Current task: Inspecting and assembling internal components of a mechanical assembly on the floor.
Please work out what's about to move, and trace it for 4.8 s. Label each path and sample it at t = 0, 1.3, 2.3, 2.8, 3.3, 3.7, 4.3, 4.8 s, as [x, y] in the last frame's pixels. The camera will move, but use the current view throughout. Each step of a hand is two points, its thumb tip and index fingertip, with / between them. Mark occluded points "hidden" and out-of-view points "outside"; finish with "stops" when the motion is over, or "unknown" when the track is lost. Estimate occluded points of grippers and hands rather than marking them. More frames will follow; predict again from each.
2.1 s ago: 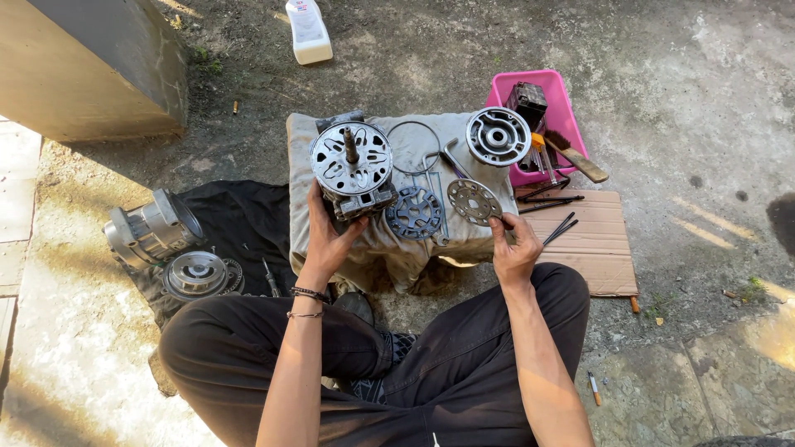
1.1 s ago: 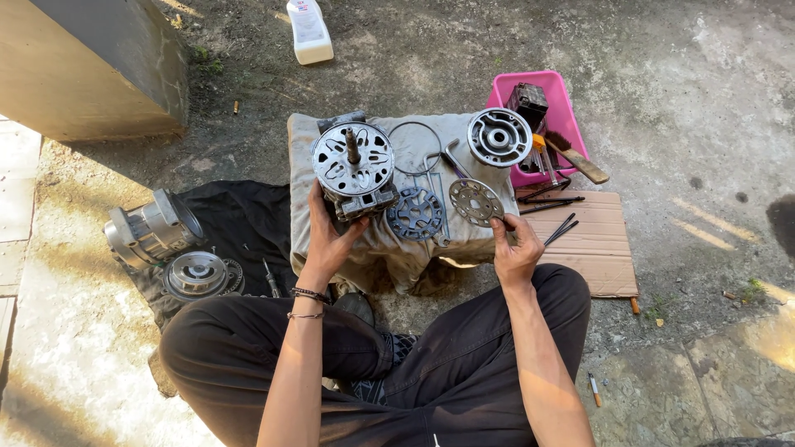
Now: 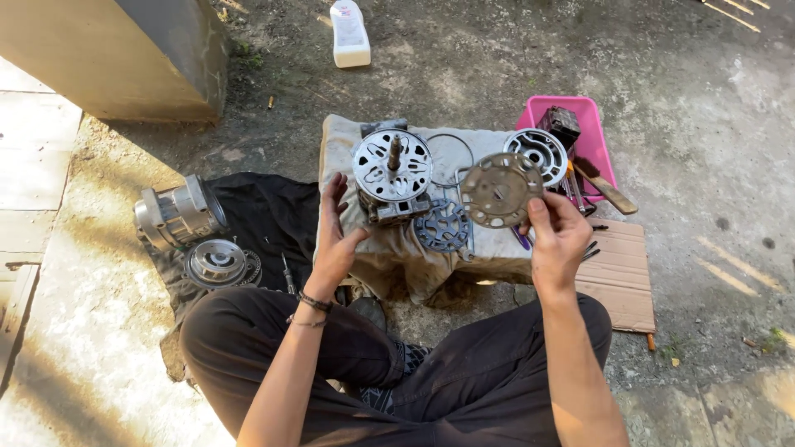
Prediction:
round perforated metal valve plate: [501, 190] [393, 146] [392, 142] [374, 131] [388, 137] [389, 136] [388, 146] [384, 148]
left hand: [368, 230]/[339, 171] [356, 156]/[351, 128] [363, 171]/[353, 132] [342, 158]/[352, 160] [361, 167]/[357, 163] [350, 157]/[358, 160] stops
right hand: [530, 196]/[527, 199] [427, 132]/[427, 122] [415, 140]/[410, 96] [402, 125]/[399, 100] [420, 132]/[421, 111] [420, 128]/[421, 110] [419, 139]/[417, 120] [416, 142]/[414, 125]

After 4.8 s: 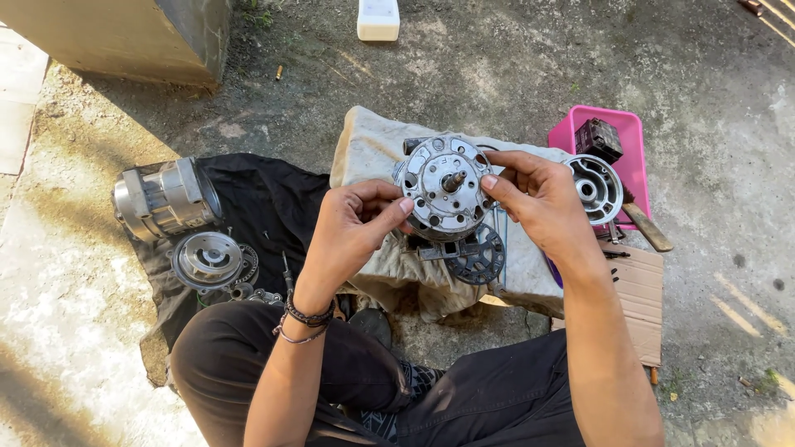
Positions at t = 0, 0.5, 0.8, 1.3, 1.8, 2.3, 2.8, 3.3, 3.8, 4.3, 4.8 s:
round perforated metal valve plate: [447, 184] [446, 182] [448, 185] [499, 159] [497, 162] [464, 165] [450, 181] [447, 184] [444, 190] stops
left hand: [408, 201]/[412, 203] [407, 198]/[413, 197] [408, 213]/[406, 188] [447, 242]/[411, 141] [441, 232]/[420, 142] [439, 234]/[420, 144] [442, 247]/[416, 140] [441, 238]/[413, 149] [439, 240]/[417, 151] [435, 239]/[415, 153] [431, 233]/[416, 161]
right hand: [484, 180]/[482, 156] [488, 182]/[486, 155] [490, 185]/[486, 163] [542, 171]/[535, 146] [541, 174]/[535, 150] [511, 174]/[507, 149] [495, 185]/[495, 157] [500, 181]/[491, 163] [491, 189]/[488, 177] stops

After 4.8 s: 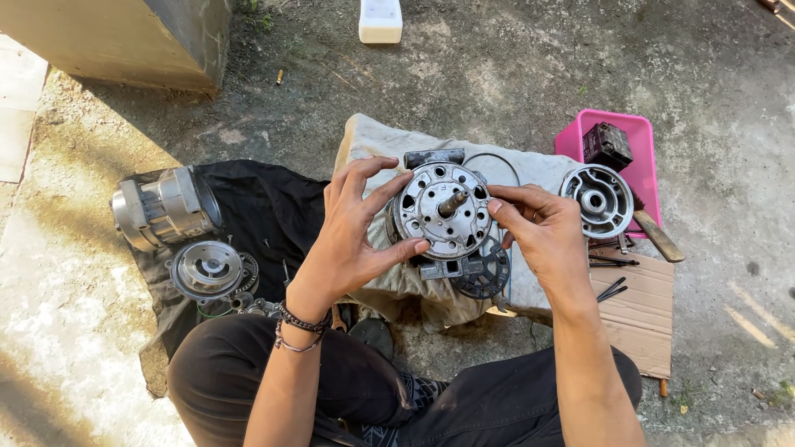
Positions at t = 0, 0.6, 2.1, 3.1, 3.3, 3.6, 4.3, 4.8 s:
left hand: [433, 246]/[417, 173] [433, 251]/[420, 171] [428, 245]/[417, 172] [432, 267]/[389, 155] [431, 268]/[390, 155] [428, 255]/[394, 154] [389, 243]/[381, 235] [615, 382]/[626, 367]
right hand: [491, 203]/[492, 187] [493, 207]/[497, 189] [493, 206]/[493, 187] [483, 283]/[511, 256] [489, 284]/[509, 267] [506, 279]/[517, 267] [622, 297]/[609, 315] [619, 284]/[618, 274]

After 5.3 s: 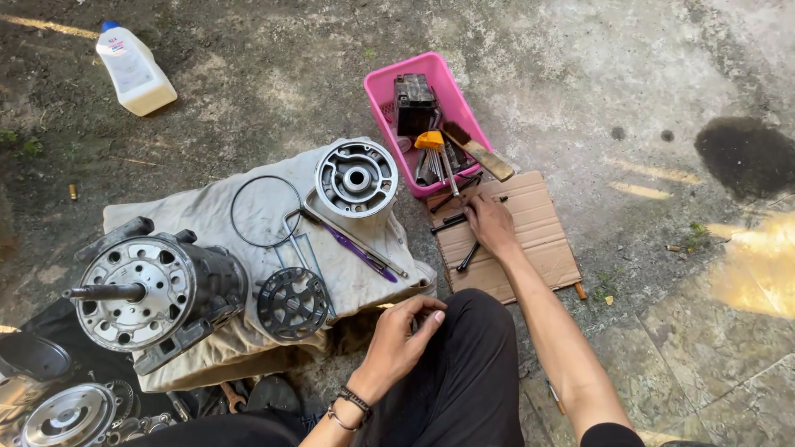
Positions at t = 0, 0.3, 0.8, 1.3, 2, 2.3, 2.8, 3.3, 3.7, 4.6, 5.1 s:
small star-shaped metal washer: hidden hidden hidden [462, 207] [473, 282] [374, 352] [293, 404] [312, 375] [315, 371] stops
stained beige cloth: [263, 267] [263, 267] [263, 267] [263, 267] [263, 267] [263, 267] [247, 299] [253, 293] [252, 294] [242, 304] [243, 309]
left hand: [439, 316]/[443, 309] [443, 322]/[446, 317] [424, 336]/[424, 329] [415, 346]/[417, 336] [308, 342]/[313, 338] [287, 326]/[305, 330] [266, 407]/[295, 386] [305, 385]/[318, 373] [294, 369]/[311, 385] [299, 375]/[305, 387] [303, 375]/[313, 385]
right hand: [466, 208]/[469, 201] [457, 209]/[469, 195] [460, 204]/[467, 201] [473, 216]/[477, 209] [477, 288]/[475, 283] [379, 343]/[375, 358] [299, 409]/[304, 395] [308, 400]/[312, 381] [320, 388]/[320, 377] [325, 375]/[326, 362] [326, 374]/[327, 360]

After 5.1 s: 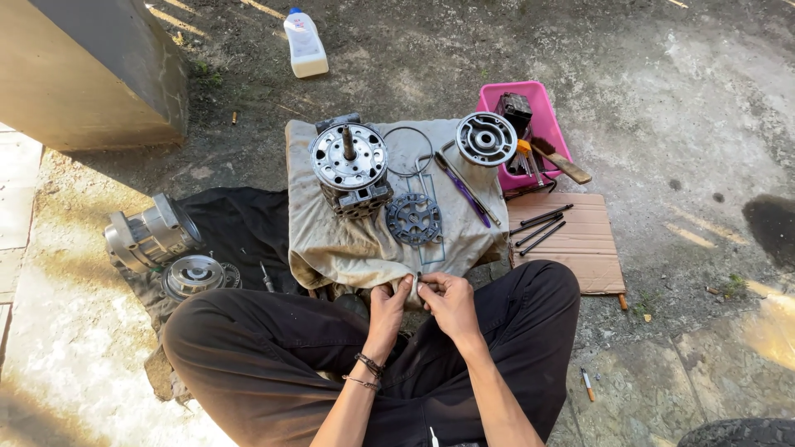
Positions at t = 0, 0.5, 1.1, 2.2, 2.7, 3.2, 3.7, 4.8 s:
left hand: [411, 274]/[415, 286] [414, 285]/[413, 280] [405, 269]/[407, 286] [398, 266]/[399, 288] [398, 262]/[400, 283] [395, 292]/[405, 299] [403, 293]/[412, 297] [407, 298]/[417, 289]
right hand: [419, 287]/[419, 280] [421, 279]/[419, 284] [416, 280]/[416, 294] [417, 270]/[415, 283] [409, 281]/[411, 279] [420, 272]/[416, 274] [409, 277]/[408, 275] [418, 270]/[413, 270]

